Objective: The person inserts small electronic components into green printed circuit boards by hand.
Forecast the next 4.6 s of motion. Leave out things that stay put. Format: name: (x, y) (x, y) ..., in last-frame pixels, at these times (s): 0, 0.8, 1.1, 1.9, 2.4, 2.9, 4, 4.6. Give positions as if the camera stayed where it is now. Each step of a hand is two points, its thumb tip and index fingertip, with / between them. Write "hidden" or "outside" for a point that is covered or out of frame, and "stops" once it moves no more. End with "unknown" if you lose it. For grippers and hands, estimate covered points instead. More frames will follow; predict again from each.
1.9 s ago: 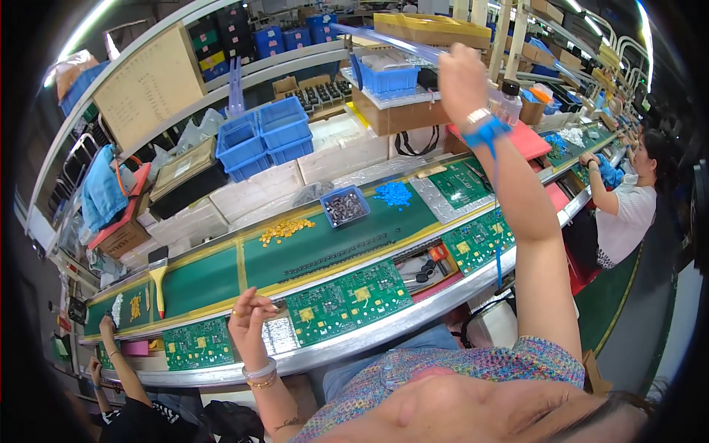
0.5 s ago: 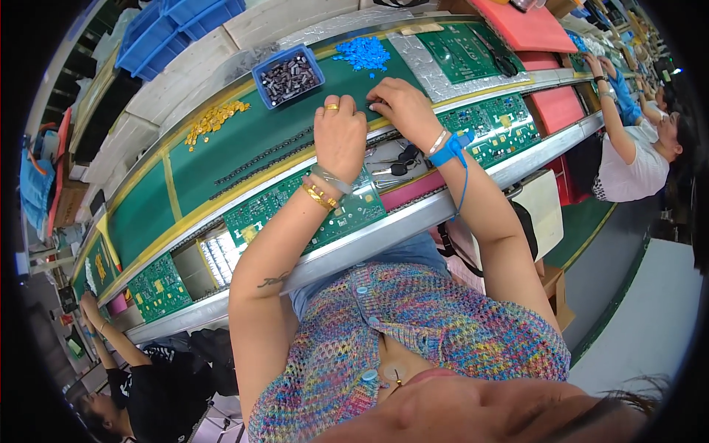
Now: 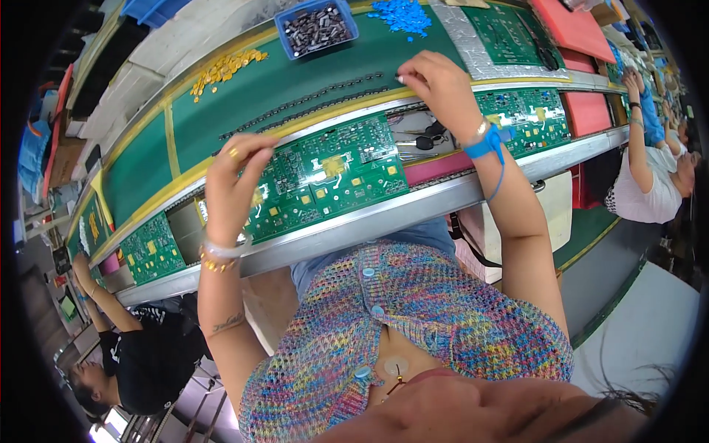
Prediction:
small black component: (398, 75) (361, 136) (361, 137) hidden hidden hidden hidden hidden
small black component: (274, 144) (249, 198) (248, 194) (290, 159) (288, 164) hidden hidden hidden
blue disc capacitor: hidden hidden hidden (412, 30) (397, 38) (381, 104) (370, 127) (368, 126)
left hand: (269, 154)/(276, 141) (244, 202)/(243, 191) (245, 200)/(243, 189) (289, 170)/(285, 162) (287, 173)/(286, 164) (217, 88)/(206, 91) (282, 179)/(283, 163) (326, 226)/(322, 219)
right hand: (403, 82)/(405, 76) (370, 141)/(368, 135) (375, 140)/(368, 134) (423, 36)/(425, 34) (417, 41)/(416, 34) (393, 105)/(396, 102) (380, 124)/(389, 127) (399, 29)/(400, 25)

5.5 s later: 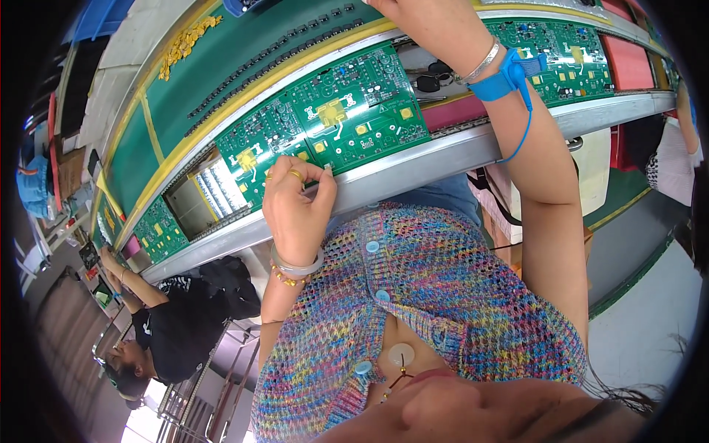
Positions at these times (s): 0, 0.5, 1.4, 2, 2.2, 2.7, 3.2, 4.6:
blue disc capacitor: hidden outside (252, 122) (252, 121) (250, 121) (245, 128) stops
left hand: (327, 176)/(319, 180) (314, 159)/(300, 164) (231, 13)/(228, 15) (211, 55)/(209, 55) (222, 61)/(219, 60) (247, 196)/(240, 197) (263, 208)/(257, 210) (257, 211)/(254, 213)
right hand: outside outside (282, 106)/(294, 102) (283, 103)/(295, 99) (282, 102)/(295, 98) outside outside (351, 35)/(345, 23)

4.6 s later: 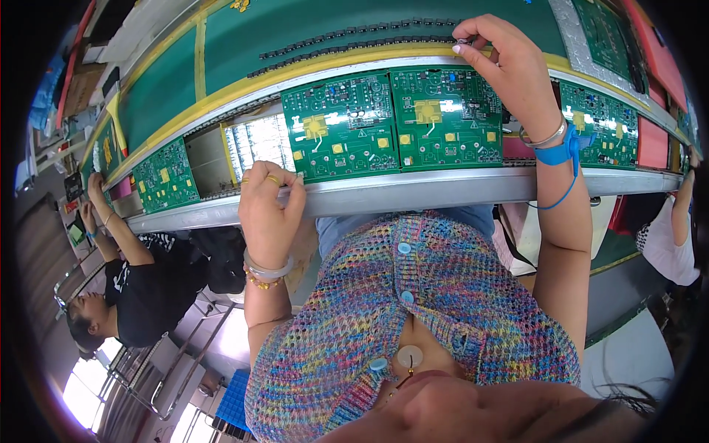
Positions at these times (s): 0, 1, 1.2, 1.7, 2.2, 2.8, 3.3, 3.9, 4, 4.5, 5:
black cylindrical capacitor: (461, 41) (465, 88) (492, 108) (506, 132) (489, 149) (479, 149) (487, 155) hidden hidden hidden hidden
bunch of black capacitors: hidden hidden hidden hidden (376, 107) (381, 135) (384, 142) (393, 139) (391, 145) (352, 152) (353, 154)
left hand: (297, 184)/(293, 186) (364, 4)/outside outside outside (382, 75)/(401, 78) (380, 133)/(386, 123) (383, 144)/(390, 135) (389, 142)/(396, 132) (387, 149)/(394, 138) (351, 162)/(353, 151) (356, 165)/(355, 153)
right hand: (463, 48)/(461, 35) (470, 103)/(471, 85) (495, 119)/(494, 100) (510, 140)/(515, 129) (495, 158)/(499, 149) (490, 158)/(492, 148) (496, 161)/(498, 152) (475, 64)/(474, 48) outside outside outside

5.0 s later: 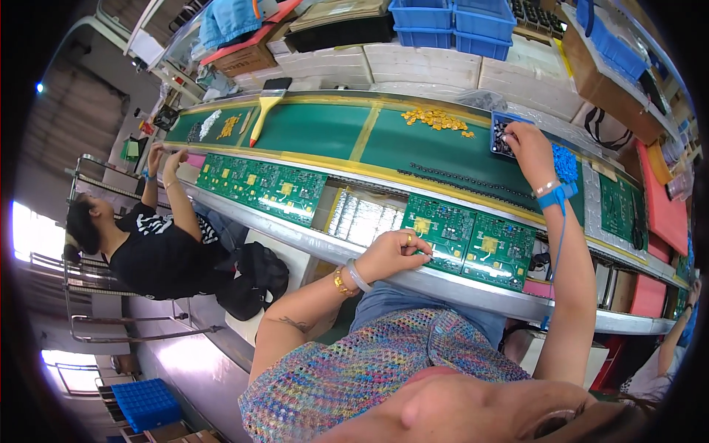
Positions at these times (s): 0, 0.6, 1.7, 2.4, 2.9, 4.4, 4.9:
bunch of black capacitors: (429, 255) (428, 256) (441, 261) (425, 239) (429, 259) hidden hidden
left hand: (428, 263)/(429, 255) (423, 262)/(426, 254) (436, 265)/(440, 256) (419, 236)/(431, 230) (426, 256)/(431, 253) (325, 222)/(339, 220) (257, 188)/(250, 179)
right hand: (509, 141)/(511, 137) (528, 224)/(533, 215) (531, 230)/(532, 220) (531, 276)/(534, 269) (520, 286)/(526, 283) (464, 263)/(463, 259) (463, 262)/(463, 259)

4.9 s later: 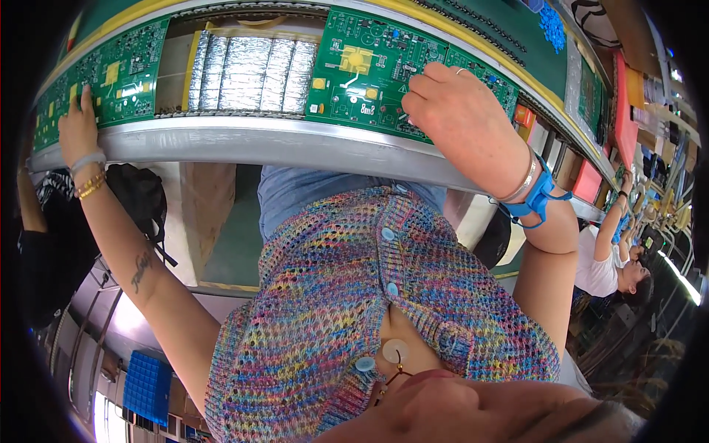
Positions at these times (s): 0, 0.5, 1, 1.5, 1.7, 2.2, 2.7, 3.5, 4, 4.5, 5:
green circuit board panel: (412, 80) (412, 80) (412, 80) (461, 99) (500, 117) (551, 143) stops
green circuit board panel: (111, 78) (117, 75) (181, 62) (243, 55) (304, 59) (400, 78) (409, 78) stops
bunch of black capacitors: hidden hidden hidden hidden hidden hidden (329, 96) (342, 109) (361, 113) (363, 114) hidden
left hand: (92, 96)/(83, 90) (86, 91)/(81, 87) (134, 79)/(112, 76) (201, 86)/(163, 65) (258, 102)/(213, 60) (306, 100)/(316, 73) (327, 102)/(342, 88) (336, 120)/(341, 103) (350, 122)/(357, 105) (353, 122)/(363, 108) (400, 66)/(420, 52)
right hand: (424, 121)/(423, 116) (427, 120)/(424, 115) (428, 121)/(426, 115) outside outside outside (481, 149)/(483, 140) (477, 155)/(477, 145) (538, 6)/outside outside (531, 26)/(529, 22)

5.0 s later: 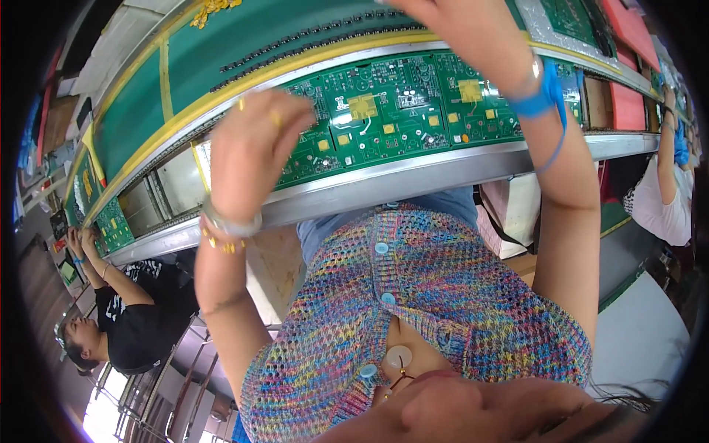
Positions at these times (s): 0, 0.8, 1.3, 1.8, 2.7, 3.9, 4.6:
blue disc capacitor: hidden hidden hidden hidden hidden (451, 33) (391, 62)
left hand: (308, 119)/(311, 100) outside (295, 137)/(300, 121) (296, 161)/(299, 145) (309, 172)/(307, 156) (232, 8)/(224, 6) (237, 18)/(240, 10)
right hand: outside (450, 135)/(456, 126) (445, 137)/(450, 131) (444, 140)/(451, 134) outside (454, 36)/(447, 27) (397, 64)/(403, 61)

